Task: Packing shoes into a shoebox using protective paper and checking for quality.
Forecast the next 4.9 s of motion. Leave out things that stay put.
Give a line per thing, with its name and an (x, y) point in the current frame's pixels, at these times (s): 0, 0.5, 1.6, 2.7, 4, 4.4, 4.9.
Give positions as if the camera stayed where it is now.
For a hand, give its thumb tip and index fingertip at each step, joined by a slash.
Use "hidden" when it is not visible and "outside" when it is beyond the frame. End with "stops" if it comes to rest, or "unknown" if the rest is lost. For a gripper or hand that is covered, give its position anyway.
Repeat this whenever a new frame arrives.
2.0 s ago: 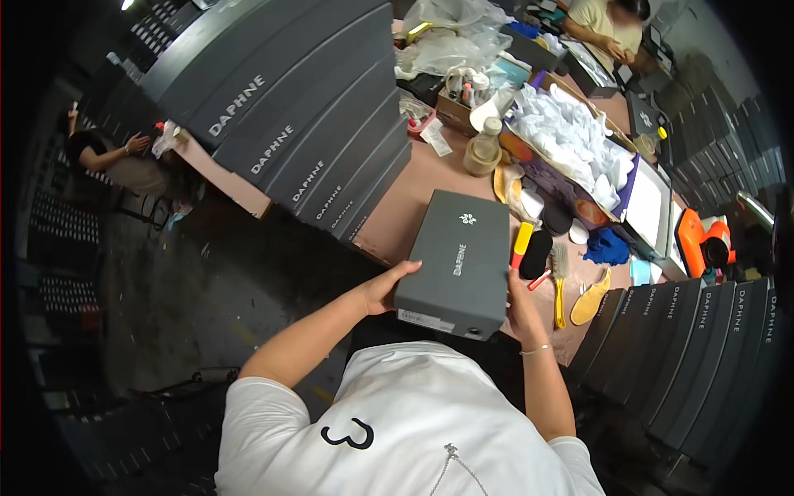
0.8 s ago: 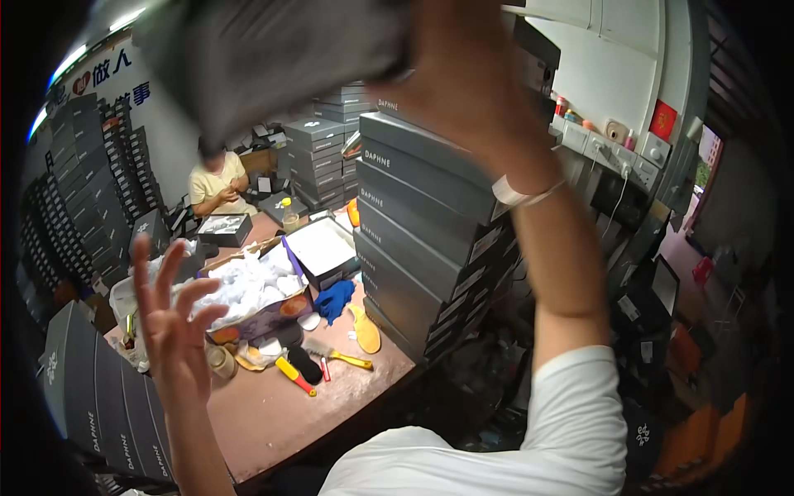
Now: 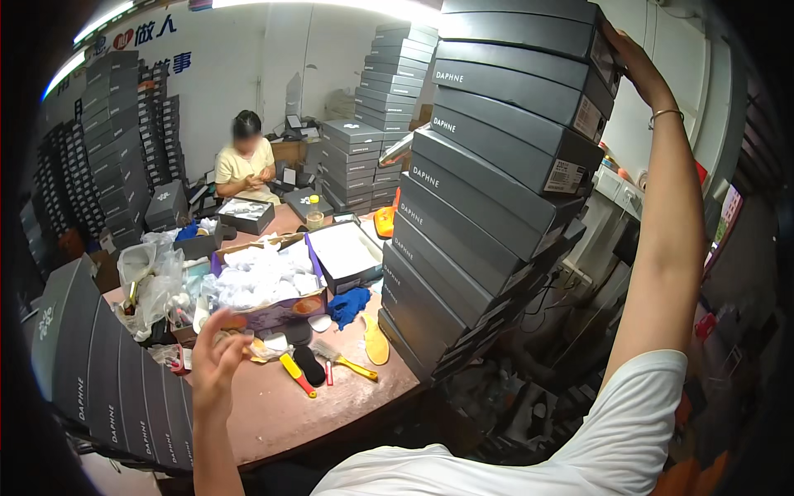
closed dark gray Daphne shoebox: (527, 31) (541, 45) hidden hidden hidden hidden hidden
gray shoebox base with white interior: (84, 360) (84, 360) (233, 408) stops
gray shoebox lid: (52, 322) (52, 322) (221, 392) (202, 411) (191, 412) stops
teal slingback high-heel shoe: hidden hidden hidden (270, 411) (244, 393) (242, 423) (222, 437)
tan yellow insole: (375, 340) (375, 340) (375, 340) (368, 334) (273, 360) stops
crumpled white paper wad: hidden hidden hidden hidden (250, 395) (262, 429) (247, 460)
left hand: (235, 347)/(224, 315) (60, 370)/(66, 369) (242, 461)/(212, 442) (204, 444)/(187, 421) (252, 438)/(252, 427) (216, 387)/(234, 393) (219, 436)/(252, 432)
right hand: (606, 25)/(597, 30) (294, 396)/(254, 368) (274, 434)/(270, 406) (356, 356)/(357, 339) (263, 386)/(256, 379) (257, 413)/(244, 417) (262, 475)/(252, 459)

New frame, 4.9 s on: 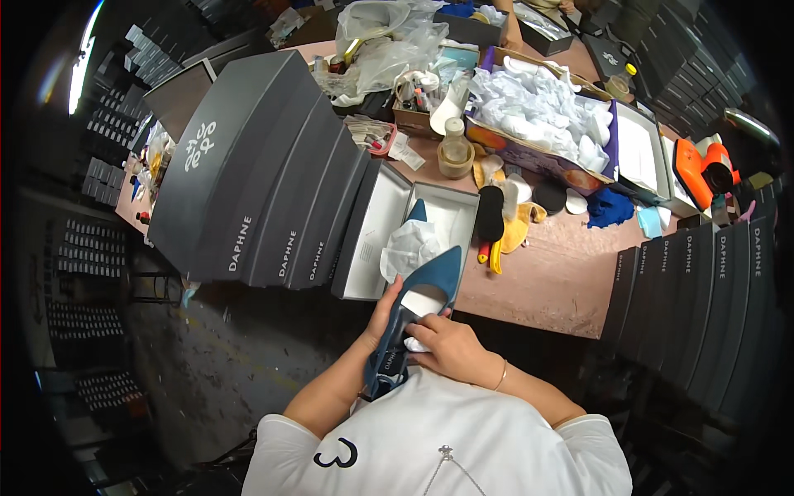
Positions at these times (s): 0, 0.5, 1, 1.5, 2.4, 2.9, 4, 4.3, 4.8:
teal slingback high-heel shoe: (412, 316) (424, 284) (373, 248) (387, 218) (370, 281) stops
teal slingback high-heel shoe: (417, 213) (417, 213) (417, 213) (437, 245) (407, 272) (403, 258) (554, 291) stops
white tissue wrapping paper: (409, 250) (409, 250) (409, 250) (430, 221) (500, 168) stops
white tissue wrapping paper: hidden hidden hidden hidden (444, 248) (444, 248) (556, 203) (547, 201) (547, 201)
translucent ribbed foam sheet: hidden hidden hidden hidden hidden hidden (438, 238) (435, 246) (418, 241)
crumpled white paper wad: (417, 342) (427, 266) (491, 170) (462, 184) stops
crumpled white paper wad: hidden hidden hidden hidden (408, 293) (538, 185) hidden hidden hidden
left hand: (394, 275)/(436, 288) (412, 265)/(433, 270) (380, 237)/(368, 228) (400, 235)/(394, 215) (385, 270)/(418, 275) (375, 247)/(413, 254) (446, 277)/(455, 257) (438, 278)/(436, 275) (384, 247)/(382, 243)
right hand: (415, 358)/(418, 332) (424, 276)/(426, 257) (463, 217)/(485, 187) (432, 269)/(440, 269) (412, 305)/(406, 270) (500, 239)/(523, 198) (562, 227)/(579, 201) (510, 257)/(529, 219) (447, 279)/(457, 239)

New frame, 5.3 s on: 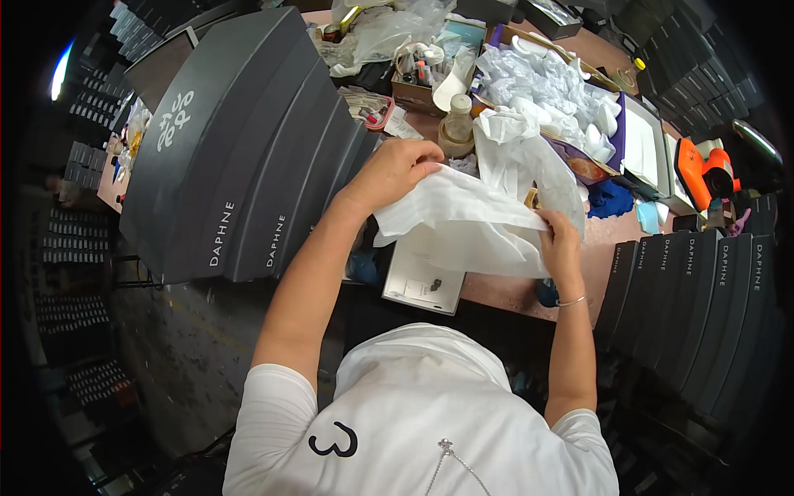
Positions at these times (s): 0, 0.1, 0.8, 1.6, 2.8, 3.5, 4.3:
translucent ribbed foam sheet: (462, 221) (470, 218) (450, 211) (451, 195) (464, 259) (643, 245) (490, 242)
left hand: (440, 165)/(438, 154) (444, 172)/(444, 161) (393, 198)/(386, 193) (394, 181)/(387, 173) (436, 289)/(436, 287) (450, 227)/(482, 205) (450, 235)/(445, 217)
right hand: (545, 225)/(541, 210) (560, 217)/(558, 202) (414, 257)/(411, 249) (422, 236)/(410, 215) (495, 279)/(503, 268) (712, 285)/(716, 309) (500, 270)/(501, 264)

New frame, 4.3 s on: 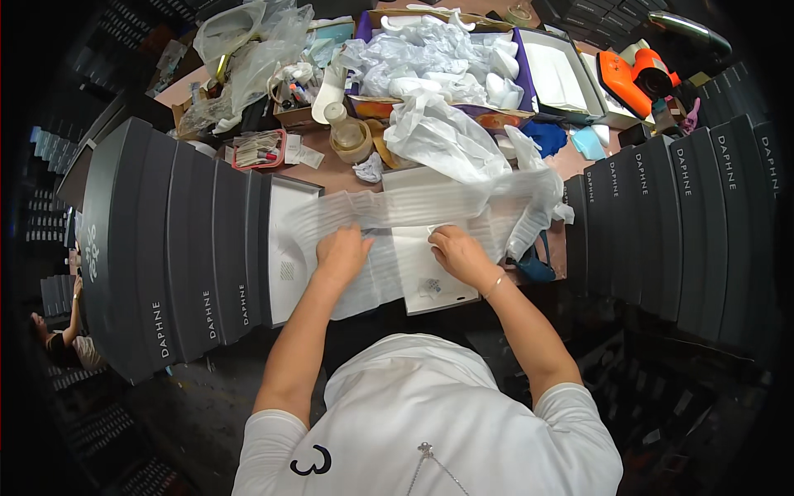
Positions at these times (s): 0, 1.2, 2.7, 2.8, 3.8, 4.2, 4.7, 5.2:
gray shoebox base with white interior: (431, 242) (431, 242) (414, 259) (393, 249) (382, 242) stops
teal slingback high-heel shoe: (536, 258) (536, 258) (536, 258) (536, 258) (389, 277) (368, 292) (392, 260) (388, 264)
white tissue wrapping paper: (444, 139) (444, 139) (444, 139) (444, 139) (444, 139) (408, 150) (437, 240) (439, 236)
translucent ribbed foam sheet: (416, 236) (428, 237) (413, 267) (399, 257) (387, 208) stops
yellow-handled bristle brush: (487, 225) (487, 225) (487, 225) (487, 225) (487, 225) (487, 225) (503, 182) (513, 150)
black oval pad: hidden hidden (473, 195) (473, 195) (473, 195) (473, 195) (473, 195) (514, 163)
left hand: (375, 243)/(366, 226) (399, 290)/(412, 242) (377, 247)/(402, 245) (360, 238)/(370, 238) (351, 239)/(409, 243) (351, 257)/(414, 266) (369, 238)/(399, 259) (362, 254)/(382, 278)
right hand: (439, 258)/(439, 252) (427, 273)/(431, 253) (439, 272)/(452, 233) (418, 259)/(431, 227) (460, 271)/(473, 232) (457, 177)/(454, 163) (446, 244)/(453, 221) (507, 182)/(526, 158)

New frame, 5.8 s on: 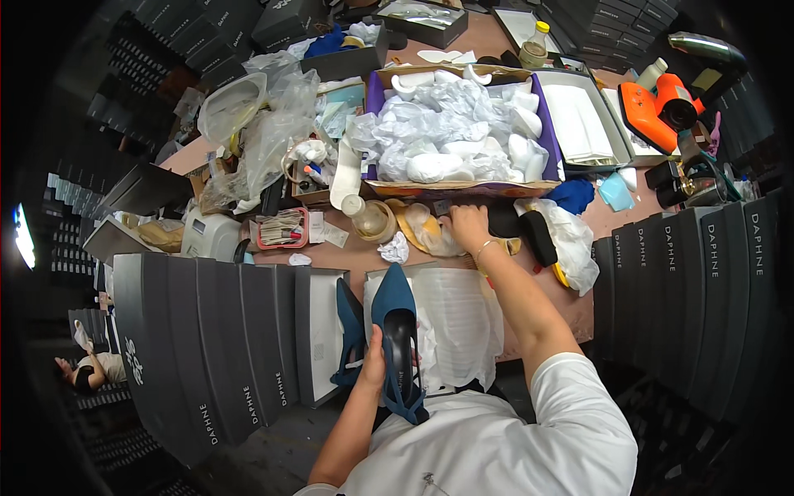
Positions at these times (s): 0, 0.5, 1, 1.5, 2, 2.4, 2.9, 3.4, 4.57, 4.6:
teal slingback high-heel shoe: (398, 341) (392, 334) (411, 354) (421, 374) (412, 377) (422, 389) (427, 409) (395, 377) (421, 372) (417, 374)
yellow-handled bristle brush: (555, 263) (555, 263) (555, 263) (547, 249) (564, 234) (496, 292) (512, 287) (426, 375) (474, 358) (478, 351)
white toe insert: hidden (462, 220) (402, 347) (413, 347) (411, 344) (430, 355) (433, 384) hidden (419, 335) (413, 335)
left hand: (368, 325)/(410, 327) (359, 315)/(409, 314) (378, 347)/(415, 332) (418, 362)/(433, 355) (417, 368)/(436, 366) (435, 387)/(440, 364) (433, 407)/(412, 357) (413, 365)/(409, 337) (438, 362)/(455, 361) (437, 362)/(450, 357)
right hand: (446, 220)/(453, 220) (458, 229)/(458, 218) (415, 365)/(410, 358) (550, 255)/(552, 245) (558, 248)/(573, 222) (531, 303)/(525, 289) (531, 310)/(512, 291) (440, 428)/(433, 379) (478, 395)/(469, 380) (484, 377)/(476, 359)

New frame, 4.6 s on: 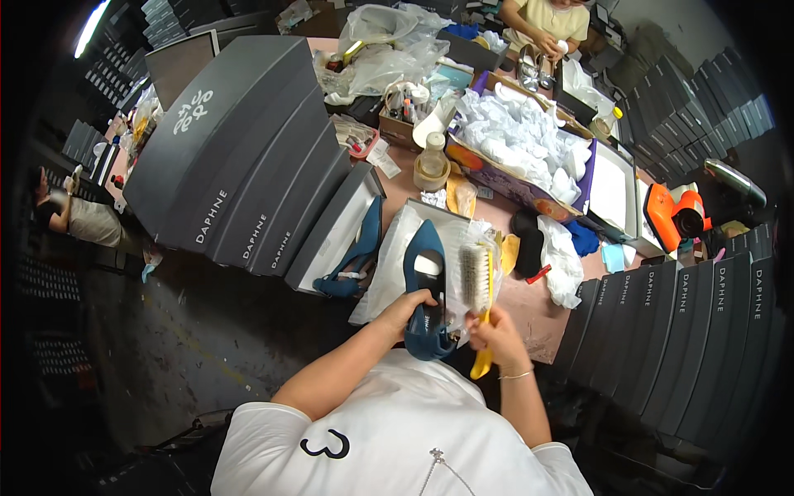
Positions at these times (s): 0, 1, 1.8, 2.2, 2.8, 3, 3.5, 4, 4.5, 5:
teal slingback high-heel shoe: (355, 252) (364, 245) (386, 248) (381, 281) (386, 313) (380, 319) (410, 313) (410, 282) (410, 288) (412, 277)
teal slingback high-heel shoe: (426, 288) (417, 226) stops
yellow-handled bristle brush: (479, 298) (392, 257) (420, 262) (417, 288) (432, 296) (435, 279) (474, 277) (497, 226) (442, 271) (428, 292)
left hand: (436, 296)/(445, 300) (343, 277)/(346, 268) (391, 318)/(397, 306) (382, 280)/(362, 249) (401, 302)/(397, 289) (392, 304)/(383, 285) (325, 295)/(342, 291) (371, 291)/(397, 280) (379, 328)/(390, 306) (356, 339)/(369, 333)
right hand: (476, 322)/(474, 304) (410, 280)/(411, 258) (407, 262)/(403, 267) (400, 306)/(399, 296) (489, 283)/(478, 268) (488, 274)/(484, 257) (465, 261)/(462, 278) (484, 245)/(483, 243) (489, 284)/(476, 256) (494, 274)/(484, 244)

